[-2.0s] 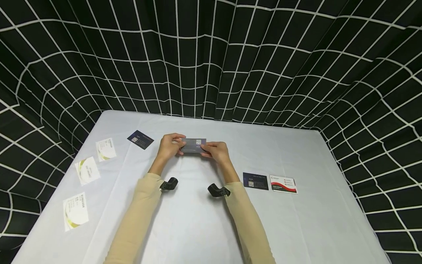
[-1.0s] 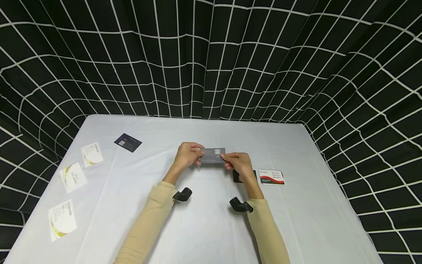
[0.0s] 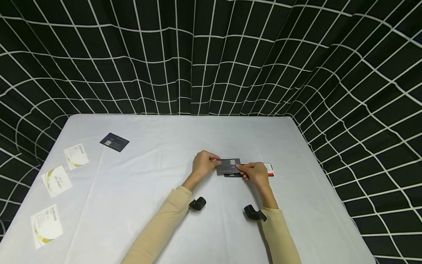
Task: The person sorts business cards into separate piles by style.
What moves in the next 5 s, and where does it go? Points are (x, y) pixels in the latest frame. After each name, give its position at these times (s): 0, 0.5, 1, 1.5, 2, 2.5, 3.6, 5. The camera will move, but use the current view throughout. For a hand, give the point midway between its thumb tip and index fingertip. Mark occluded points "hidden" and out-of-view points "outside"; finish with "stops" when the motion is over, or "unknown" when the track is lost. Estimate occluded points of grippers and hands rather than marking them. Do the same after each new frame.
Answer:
left hand: (224, 160) (231, 163) (231, 164) (230, 164) (229, 163) (229, 163) (171, 150) (120, 138)
right hand: (243, 168) (250, 172) (250, 173) (250, 174) (250, 174) (249, 172) (215, 159) (128, 147)

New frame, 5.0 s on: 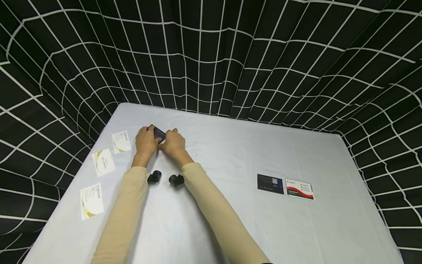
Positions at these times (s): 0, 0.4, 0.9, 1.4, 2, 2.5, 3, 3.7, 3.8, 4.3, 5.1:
dark navy business card with QR code: (158, 133) (158, 133) (157, 131) (157, 132) (157, 135) (161, 137) (171, 141) (185, 146) (188, 146) (200, 150) (229, 162)
left hand: (161, 132) (161, 131) (160, 131) (161, 129) (157, 130) (159, 131) (168, 135) (183, 140) (184, 140) (196, 144) (225, 155)
right hand: (167, 142) (165, 140) (165, 139) (165, 138) (166, 135) (173, 136) (183, 138) (199, 142) (201, 142) (213, 146) (243, 159)

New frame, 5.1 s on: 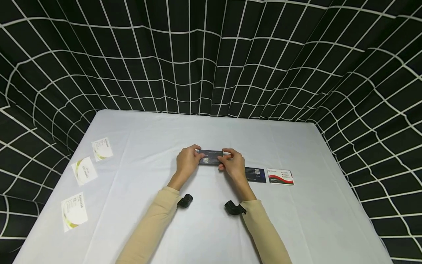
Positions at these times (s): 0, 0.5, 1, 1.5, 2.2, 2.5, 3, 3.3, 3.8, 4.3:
dark navy business card with QR code: (210, 158) (231, 165) (247, 171) (254, 173) stops
left hand: (207, 152) (226, 160) (242, 166) (248, 168) (249, 169) (249, 168) (248, 167) (242, 168) (210, 162) (163, 164)
right hand: (224, 154) (244, 160) (261, 167) (267, 170) (267, 175) (267, 175) (267, 175) (264, 174) (230, 169) (194, 162)

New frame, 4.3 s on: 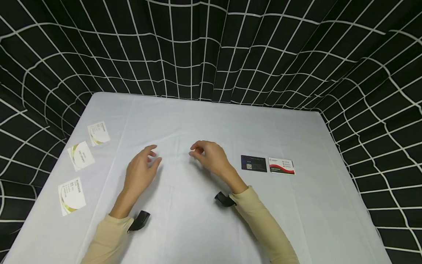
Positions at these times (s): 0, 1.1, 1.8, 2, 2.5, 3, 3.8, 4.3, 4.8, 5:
white business card with gold curve: (72, 196) (72, 196) (69, 197) (70, 195) (81, 190) (125, 175) (165, 168) (188, 163) (211, 159) (219, 159)
left hand: (162, 153) (71, 204) (71, 203) (70, 199) (75, 191) unknown
right hand: (195, 152) (83, 185) (75, 192) (79, 184) (101, 180) (145, 171) (181, 166) (204, 162) (227, 161) (233, 161)

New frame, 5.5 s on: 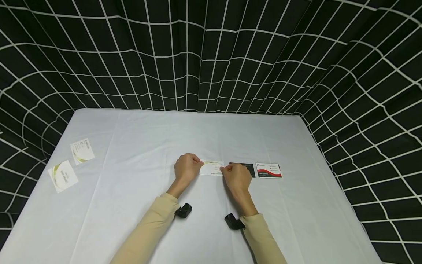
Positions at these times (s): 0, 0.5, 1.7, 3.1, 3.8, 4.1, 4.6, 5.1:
white business card with gold curve: (63, 176) (63, 176) (63, 176) hidden (65, 168) (69, 169) (74, 172) (98, 167)
left hand: (205, 164) (204, 164) (183, 162) (73, 159) (67, 162) (67, 162) (66, 167) (88, 165)
right hand: (227, 170) (226, 169) (192, 168) (97, 183) (81, 176) (81, 176) (87, 170) (112, 162)

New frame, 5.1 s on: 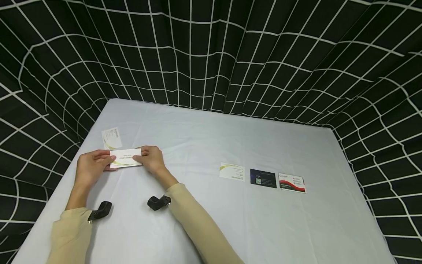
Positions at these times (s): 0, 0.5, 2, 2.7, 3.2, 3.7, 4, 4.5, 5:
white business card with gold curve: (125, 158) (148, 159) (221, 168) (235, 169) stops
left hand: (117, 154) (139, 155) (213, 162) (225, 163) (227, 164) (226, 165) (227, 165) (221, 160) (175, 139)
right hand: (138, 154) (160, 154) (233, 164) (246, 166) (247, 167) (248, 168) (246, 170) (244, 167) (210, 157)

